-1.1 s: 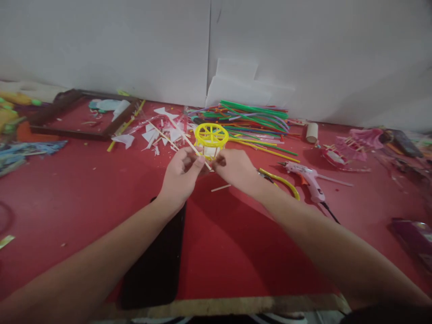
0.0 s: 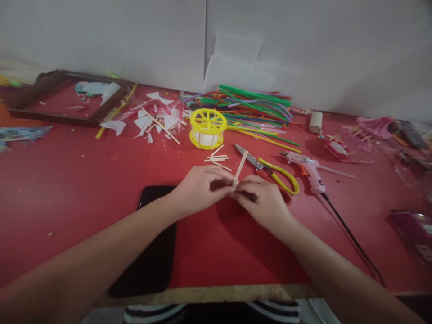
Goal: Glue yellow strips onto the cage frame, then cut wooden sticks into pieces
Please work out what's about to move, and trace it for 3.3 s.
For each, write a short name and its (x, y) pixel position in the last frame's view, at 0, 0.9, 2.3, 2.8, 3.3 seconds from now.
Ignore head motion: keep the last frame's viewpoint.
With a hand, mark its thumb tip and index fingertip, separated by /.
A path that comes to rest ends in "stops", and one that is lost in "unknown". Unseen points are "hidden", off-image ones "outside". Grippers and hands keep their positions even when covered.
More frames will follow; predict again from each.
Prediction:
scissors with yellow and red handles: (263, 167) (263, 167) (264, 169) (294, 180) (291, 196)
left hand: (235, 189)/(236, 188) (234, 185)/(235, 186) (232, 192)/(237, 166) (231, 192)/(239, 150) (230, 192)/(246, 155)
right hand: (233, 193)/(231, 197) (232, 193)/(227, 193) (276, 187)/(279, 183) (306, 192)/(318, 183) (299, 207)/(310, 196)

